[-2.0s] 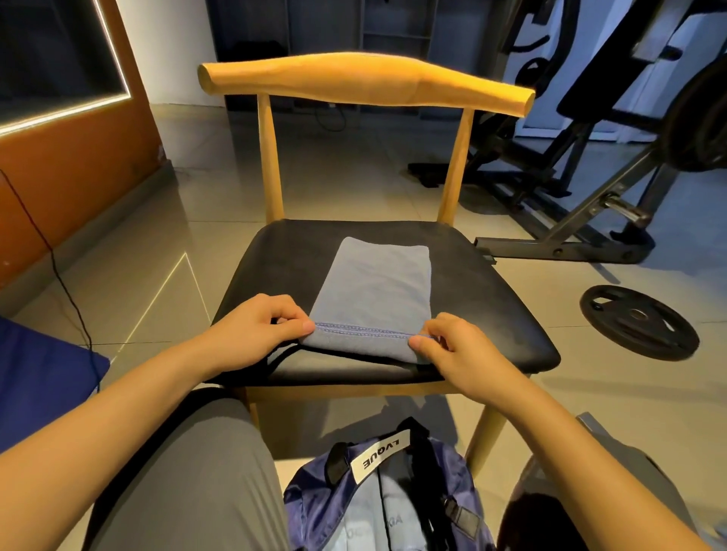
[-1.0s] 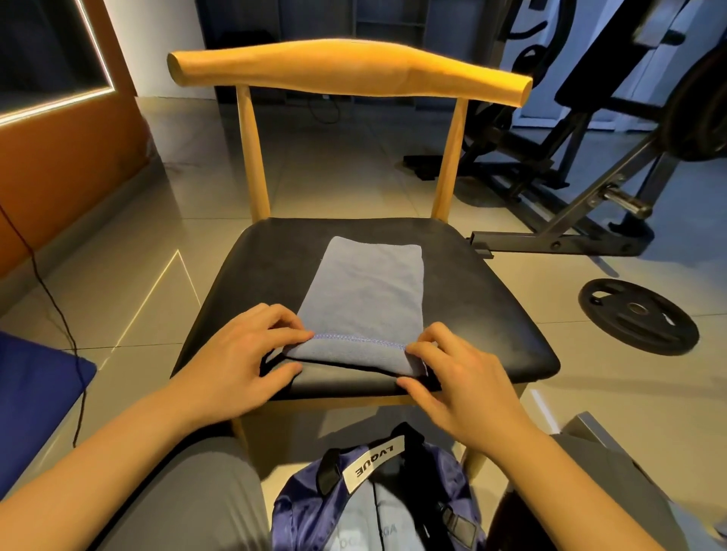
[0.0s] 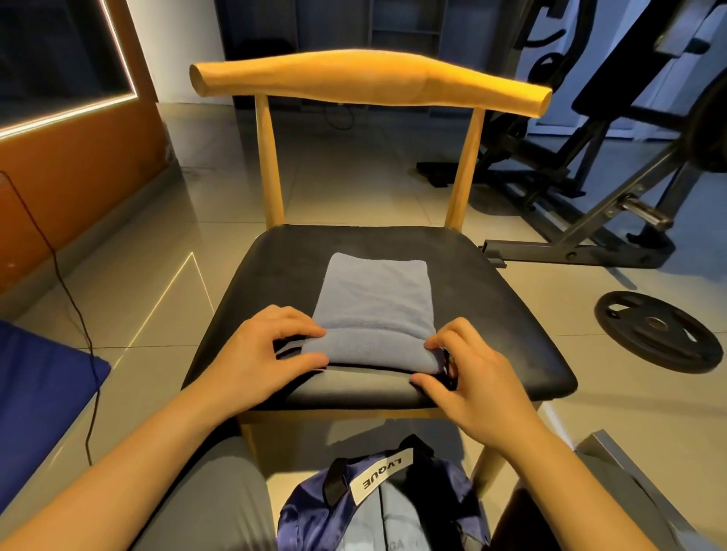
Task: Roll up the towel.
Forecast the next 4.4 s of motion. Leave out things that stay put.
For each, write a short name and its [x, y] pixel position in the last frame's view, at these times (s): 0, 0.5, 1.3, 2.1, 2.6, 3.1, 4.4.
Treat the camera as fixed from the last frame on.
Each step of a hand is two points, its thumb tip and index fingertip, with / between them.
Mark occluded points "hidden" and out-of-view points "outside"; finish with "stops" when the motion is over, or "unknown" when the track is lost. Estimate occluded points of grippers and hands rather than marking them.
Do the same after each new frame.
blue-grey towel: [374, 315] [374, 313] [370, 324] [370, 318] [371, 308] [367, 300] [429, 445]
left hand: [323, 355]/[327, 335] [326, 314]/[309, 341] [327, 312]/[310, 335] [339, 301]/[324, 324] [352, 310]/[348, 295] [353, 292]/[338, 295] [416, 364]/[408, 367]
right hand: [415, 372]/[426, 354] [426, 330]/[439, 348] [424, 336]/[442, 352] [416, 322]/[427, 328] [407, 310]/[411, 300] [409, 296]/[406, 298] [426, 391]/[398, 384]

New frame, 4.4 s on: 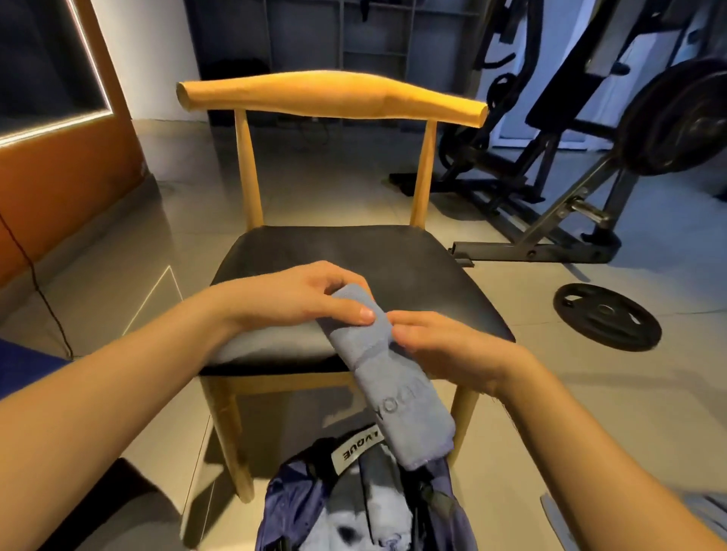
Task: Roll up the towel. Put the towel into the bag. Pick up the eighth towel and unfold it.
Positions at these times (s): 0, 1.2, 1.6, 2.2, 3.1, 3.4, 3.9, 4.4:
blue-grey towel: [389, 377] [358, 527] [348, 485] [350, 496] [368, 505] [368, 505] hidden hidden
blue-grey towel: hidden [637, 540] [637, 540] [637, 540] [637, 540] [637, 540] [637, 540] [621, 545]
left hand: [374, 312]/[370, 319] [345, 465]/[347, 433] [327, 421]/[323, 424] [343, 454]/[352, 452] [360, 521]/[354, 484] [365, 506]/[354, 489] [490, 483]/[484, 484] [584, 531]/[568, 529]
right hand: [383, 332]/[364, 338] [365, 521]/[377, 509] [357, 480]/[370, 465] [370, 488]/[370, 486] [375, 516]/[381, 497] [389, 514]/[387, 522] [555, 517]/[533, 507] outside/[688, 541]

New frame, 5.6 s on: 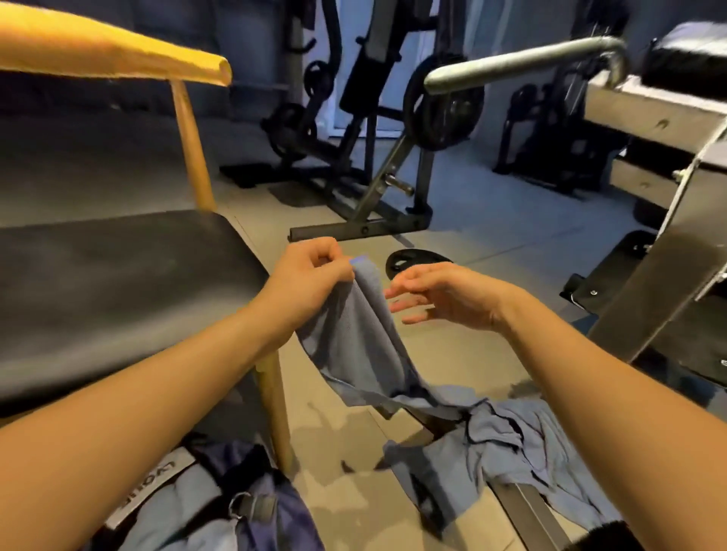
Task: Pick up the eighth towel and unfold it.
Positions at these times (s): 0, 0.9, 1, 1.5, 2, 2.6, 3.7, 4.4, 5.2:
blue-grey towel: [358, 347] [171, 383] [161, 382] [121, 407] [95, 400] [130, 416] [136, 391] [79, 206] [128, 291]
left hand: [349, 272]/[347, 282] [97, 276]/[124, 302] [83, 265]/[95, 302] [54, 275]/[77, 284] outside/[8, 285] [33, 257]/[40, 273] [39, 283]/[56, 293] outside outside/[19, 229]
right hand: [398, 289]/[390, 291] [106, 312]/[118, 302] [110, 316]/[122, 306] [63, 304]/[85, 323] [73, 299]/[67, 295] [43, 291]/[65, 301] [27, 260]/[89, 284] [107, 96]/[123, 116] [179, 316]/[186, 331]

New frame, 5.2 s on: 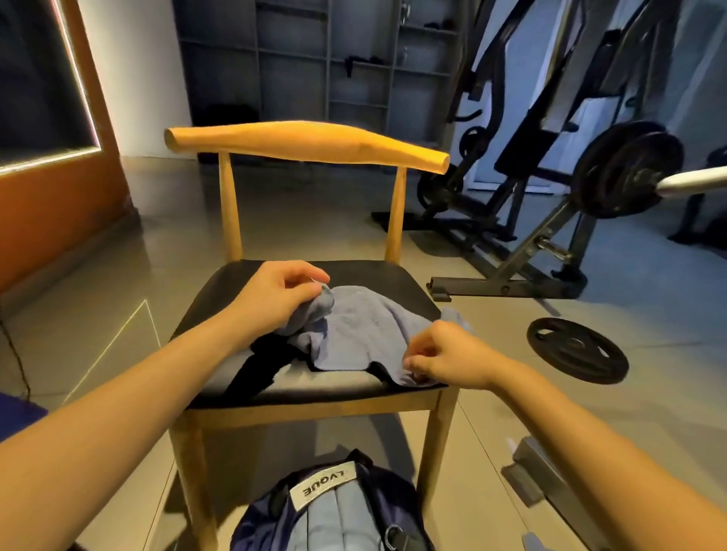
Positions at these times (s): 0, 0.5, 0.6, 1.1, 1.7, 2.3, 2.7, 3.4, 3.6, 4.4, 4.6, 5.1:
blue-grey towel: [358, 327] [367, 331] [365, 330] [370, 319] [358, 338] [360, 347] [363, 349] [356, 354] [371, 333] [387, 350] [399, 358] [415, 381]
left hand: [318, 284]/[332, 281] [353, 308]/[360, 312] [354, 307]/[359, 312] [350, 276]/[360, 270] [369, 314]/[380, 314] [385, 309]/[393, 309] [394, 312]/[398, 310] [398, 310]/[389, 306] [372, 339]/[372, 336] [299, 294]/[307, 299] [337, 281]/[350, 283] [430, 339]/[429, 344]
right hand: [406, 360]/[409, 373] [425, 313]/[455, 333] [432, 315]/[453, 332] [433, 248]/[424, 260] [386, 294]/[407, 313] [411, 298]/[397, 319] [404, 305]/[390, 309] [397, 319]/[386, 316] [411, 342]/[404, 349] [511, 347]/[513, 365] [515, 346]/[539, 358] [494, 344]/[489, 362]

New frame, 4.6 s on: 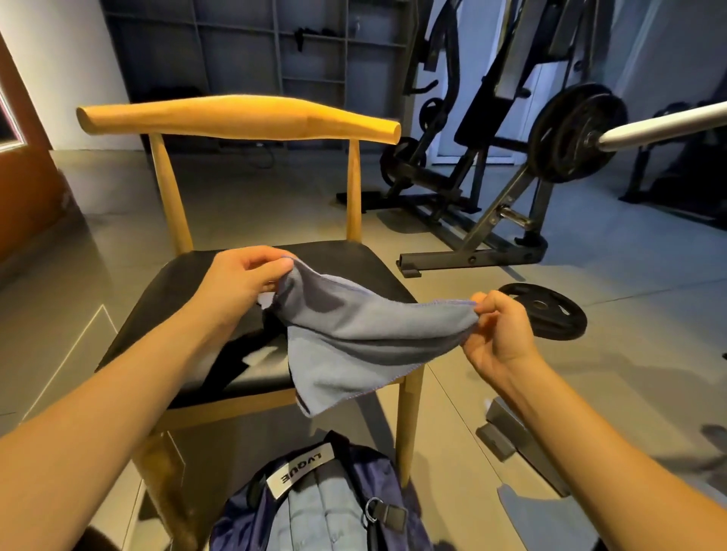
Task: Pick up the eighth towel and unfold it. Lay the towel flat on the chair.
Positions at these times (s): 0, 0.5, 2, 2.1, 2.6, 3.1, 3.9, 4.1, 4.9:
blue-grey towel: [358, 335] [380, 357] [411, 383] [417, 383] [406, 347] [364, 330] [323, 318] [305, 287] [297, 295]
left hand: [288, 263]/[301, 264] [391, 314]/[390, 319] [374, 320]/[379, 325] [368, 315]/[372, 322] [330, 261]/[335, 262] [265, 241]/[264, 237] [166, 200]/[177, 197] [111, 161]/[128, 157] [215, 232]/[215, 233]
right hand: [472, 312]/[493, 320] [455, 312]/[452, 331] [441, 296]/[441, 303] [448, 293]/[451, 301] [451, 249]/[450, 267] [473, 267]/[462, 265] [460, 215]/[442, 213] [446, 176]/[421, 175] [359, 226]/[356, 229]

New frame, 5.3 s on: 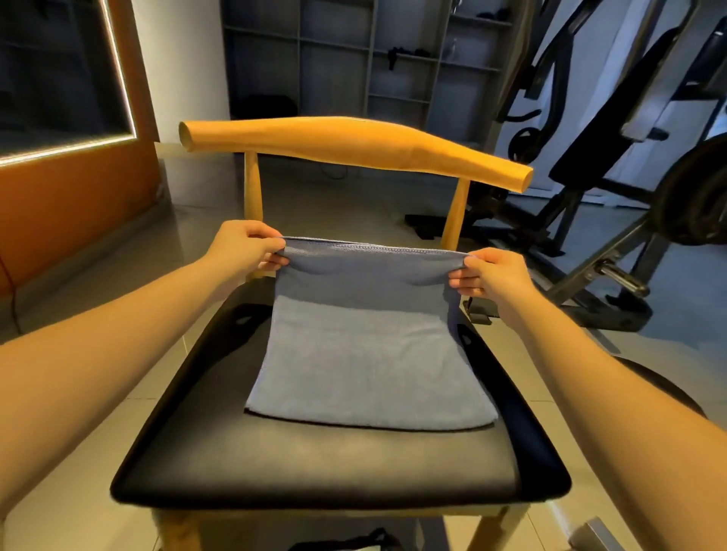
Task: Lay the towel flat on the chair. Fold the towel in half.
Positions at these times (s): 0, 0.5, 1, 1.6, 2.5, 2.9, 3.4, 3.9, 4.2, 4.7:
blue-grey towel: [368, 335] [375, 378] [375, 380] [377, 380] [388, 382] [408, 385] [385, 327] [382, 221] [368, 373] [369, 401]
left hand: [282, 239]/[284, 239] [255, 374]/[260, 375] [253, 365]/[263, 368] [256, 396]/[266, 395] [388, 352]/[390, 339] [457, 361]/[446, 351] [424, 231]/[417, 236] [325, 137]/[340, 131] [307, 401]/[322, 402] [319, 454]/[313, 458]
right hand: [467, 260]/[459, 261] [499, 375]/[487, 373] [492, 377]/[485, 374] [493, 401]/[491, 400] [478, 403]/[491, 412] [471, 408]/[494, 415] [466, 298]/[463, 300] [449, 151]/[431, 149] [423, 420]/[416, 417] [416, 466]/[417, 470]

